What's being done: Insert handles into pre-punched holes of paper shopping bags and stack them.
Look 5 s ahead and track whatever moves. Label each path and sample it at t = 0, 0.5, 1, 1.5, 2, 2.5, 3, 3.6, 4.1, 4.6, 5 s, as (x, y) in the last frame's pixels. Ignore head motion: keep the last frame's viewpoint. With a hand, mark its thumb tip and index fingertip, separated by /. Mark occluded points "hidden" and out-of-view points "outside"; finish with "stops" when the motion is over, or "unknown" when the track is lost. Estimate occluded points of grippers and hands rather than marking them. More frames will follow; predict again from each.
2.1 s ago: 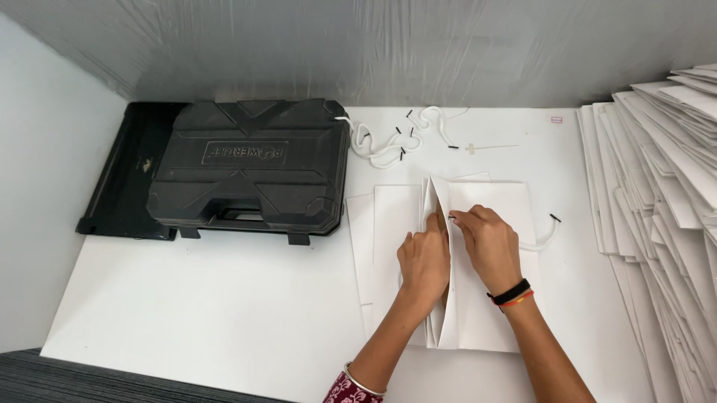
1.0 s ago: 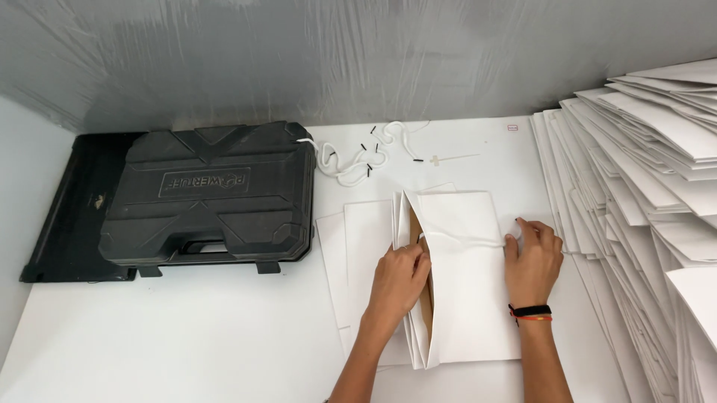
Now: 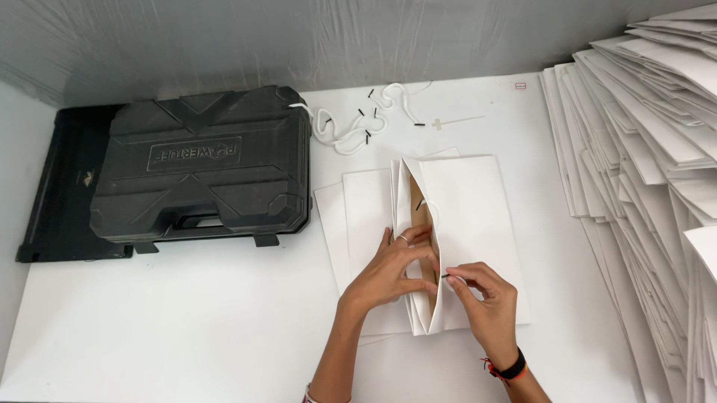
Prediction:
white paper bag with round logo: (437, 246) (434, 250) (435, 250) (436, 254) (439, 254) (422, 245) (415, 251) (646, 287) outside outside outside
white paper bag with round logo: (333, 244) (333, 244) (333, 244) (333, 244) (333, 244) (333, 244) (333, 244) (333, 244) (333, 244) (333, 244) (430, 253)
white cord handle with black tips: (441, 237) (440, 239) (442, 248) (448, 247) (538, 236) (499, 241) (496, 233) outside outside outside hidden
left hand: (441, 299)/(433, 276) (441, 287)/(433, 277) (438, 289)/(432, 280) (426, 288)/(413, 282) (435, 281)/(414, 276) (465, 273)/(456, 255) (471, 267)/(439, 218) (430, 245)/(401, 211) (447, 273)/(433, 231) (447, 272)/(431, 229) (461, 276)/(439, 234)
right hand: (450, 279)/(447, 268) (449, 279)/(446, 271) (452, 280)/(446, 277) (449, 282)/(445, 275) (529, 247)/(544, 232) (501, 253)/(511, 246) (487, 267)/(504, 234) outside unknown

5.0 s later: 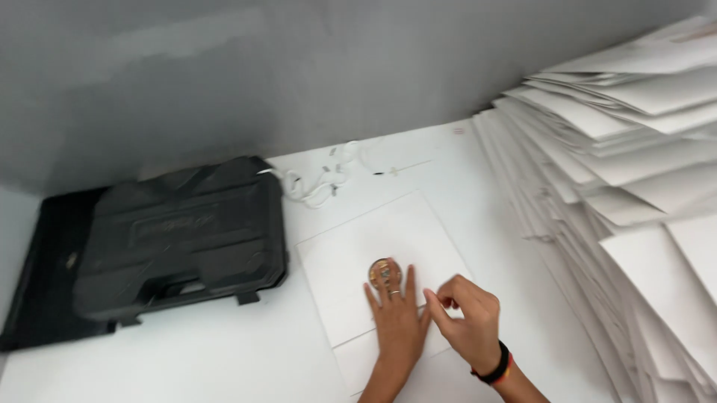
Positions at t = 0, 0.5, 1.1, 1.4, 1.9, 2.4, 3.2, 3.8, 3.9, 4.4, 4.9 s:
white paper bag with round logo: (387, 285) (347, 296) (353, 289) (350, 286) (338, 278) (342, 278) (353, 274) (354, 271) (356, 271) (364, 268) (383, 289)
white cord handle with black tips: (316, 196) (314, 195) (444, 186) (482, 214) (427, 254) (427, 255) (427, 260) (415, 265) (424, 258) (441, 264) (467, 255)
white cord handle with black tips: hidden hidden (360, 203) (429, 227) (411, 253) stops
left hand: (434, 302)/(406, 265) (436, 297)/(406, 263) (421, 318)/(408, 274) (377, 304)/(394, 300) (376, 297)/(369, 300) (383, 302)/(387, 292) (389, 306)/(394, 297) (390, 312)/(392, 320) (389, 313)/(390, 323) (347, 286)/(328, 275) (370, 294)/(362, 285)
right hand: (431, 286)/(443, 298) (334, 200)/(322, 193) (476, 184)/(469, 182) (482, 233)/(480, 228) (396, 289)/(393, 285) (402, 283)/(393, 283) (398, 295)/(390, 294) (417, 265)/(411, 266) (427, 254)/(419, 257) (447, 250)/(438, 258) (469, 236)/(460, 230)

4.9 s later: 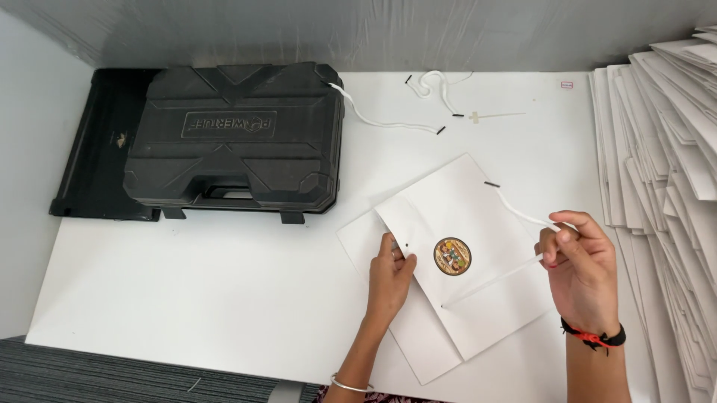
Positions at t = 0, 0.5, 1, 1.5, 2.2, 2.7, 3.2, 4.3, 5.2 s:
white paper bag with round logo: (450, 263) (452, 266) (456, 270) (458, 271) (456, 269) (453, 269) (445, 265) (463, 280) (503, 288)
white cord handle with black tips: (543, 246) (501, 270) (473, 286) (488, 264) (490, 243) (473, 254) (449, 230) (415, 235) (432, 263)
white cord handle with black tips: (569, 258) (569, 258) (569, 258) (569, 258) (569, 258) (569, 258) (569, 258) hidden (704, 333)
left hand: (411, 253)/(404, 241) (399, 244)/(411, 237) (408, 247)/(418, 246) (407, 248)/(414, 245) (403, 246)/(415, 253) (406, 253)/(409, 261) (439, 310)/(460, 290) (462, 245)/(486, 225) (482, 249)/(486, 237)
right hand: (557, 227)/(546, 218) (499, 221)/(508, 203) (446, 234)/(442, 228) (429, 245)/(421, 241) (483, 245)/(483, 217) (503, 288)/(515, 264) (485, 265)/(481, 223) (586, 264)/(576, 255) (506, 244)/(502, 235)

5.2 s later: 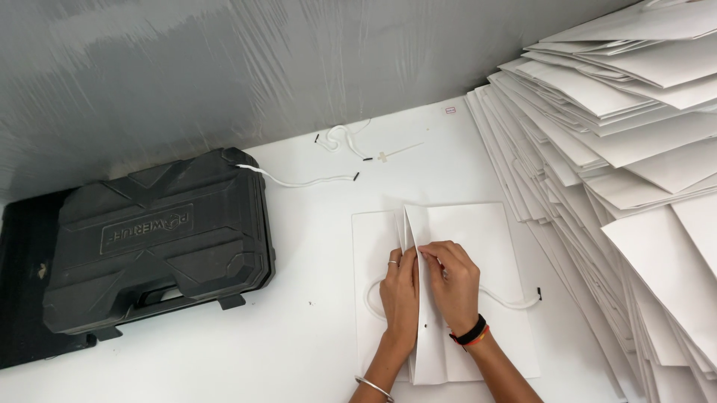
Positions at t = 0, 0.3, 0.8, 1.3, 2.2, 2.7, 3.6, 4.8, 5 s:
white paper bag with round logo: (443, 293) (440, 286) (437, 285) (436, 282) (437, 279) (438, 281) (438, 284) (433, 272) (433, 273)
white cord handle with black tips: (488, 294) (468, 280) (486, 261) (471, 241) (461, 260) (463, 259) (471, 260) (508, 278) (505, 284)
left hand: (414, 263)/(414, 251) (406, 258)/(411, 264) (425, 265)/(410, 254) (437, 300)/(437, 293) (452, 318)/(443, 308) (450, 318)/(443, 312) (432, 317)/(421, 318) (430, 309)/(410, 315) (436, 309)/(421, 311)
right hand: (429, 253)/(423, 246) (454, 273)/(452, 256) (510, 286)/(500, 268) (490, 301)/(490, 285) (463, 312)/(455, 296) (461, 317)/(453, 281) (446, 310)/(441, 290) (502, 282)/(509, 292) (497, 285)/(503, 289)

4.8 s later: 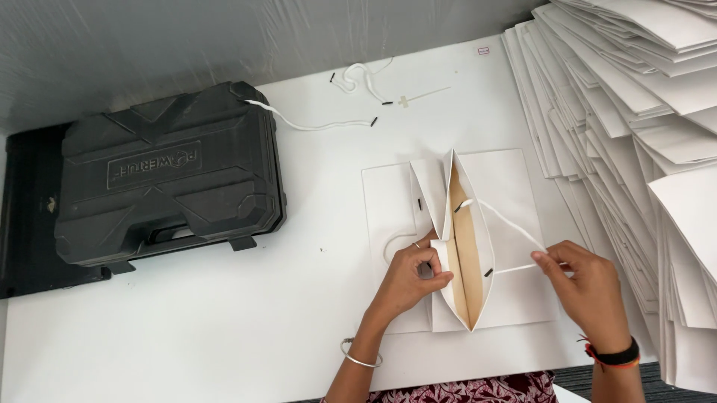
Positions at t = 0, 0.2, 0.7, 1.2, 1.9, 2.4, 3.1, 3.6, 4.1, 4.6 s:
white paper bag with round logo: (457, 241) (458, 242) (445, 246) (440, 248) (443, 245) (426, 246) (440, 263) (496, 265) outside outside
white cord handle with black tips: (385, 250) (385, 250) (410, 243) (415, 252) (321, 240) (392, 241) hidden hidden outside outside
white cord handle with black tips: (542, 253) (538, 258) (504, 258) (500, 243) (562, 236) (505, 225) (518, 253) (565, 274) outside outside
left hand: (452, 278)/(430, 281) (457, 278)/(442, 279) (429, 260)/(420, 236) (428, 247)/(425, 242) (318, 221)/(322, 236) (408, 245)/(392, 227) (477, 265)/(457, 223) (531, 307)/(526, 235) (666, 322)/(629, 242) (705, 306)/(611, 264)
right hand: (531, 257)/(537, 268) (525, 259)/(530, 264) (516, 258)/(521, 255) (486, 243)/(493, 229) (561, 232)/(564, 232) (481, 246)/(508, 231) (497, 268)/(483, 253) (519, 295)/(524, 257) outside outside

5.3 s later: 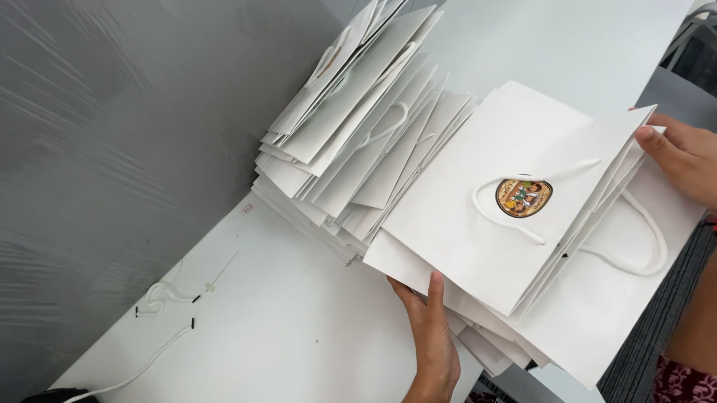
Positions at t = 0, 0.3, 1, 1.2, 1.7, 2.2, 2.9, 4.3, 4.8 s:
white paper bag with round logo: (543, 224) (534, 234) (532, 225) (532, 228) (526, 224) (536, 235) (524, 230) (614, 232) (581, 269)
white cord handle with black tips: (475, 196) (467, 204) (463, 205) (462, 205) (455, 202) (459, 211) (445, 209) (582, 231) (523, 295)
white cord handle with black tips: (659, 257) (637, 274) (638, 278) (639, 281) (628, 272) (643, 282) (601, 311) hidden hidden
stack of white paper bags: (493, 313) (493, 313) (493, 313) (493, 313) (493, 313) (499, 291) (538, 249) (527, 206) (488, 229)
left hand: (440, 271)/(388, 267) (443, 262)/(383, 259) (453, 262)/(388, 262) (461, 259)/(388, 262) (440, 267)/(391, 264) (465, 278)/(413, 274) (451, 279)/(399, 272) (433, 265)/(397, 261) (438, 313)/(356, 229)
right hand: (633, 130)/(637, 132) (628, 157)/(608, 128) (588, 135)/(562, 112) (579, 161)/(554, 116) (706, 126)/(685, 83) (710, 250)/(658, 219) (599, 268)/(653, 250) (665, 298)/(637, 278) (674, 316)/(643, 294)

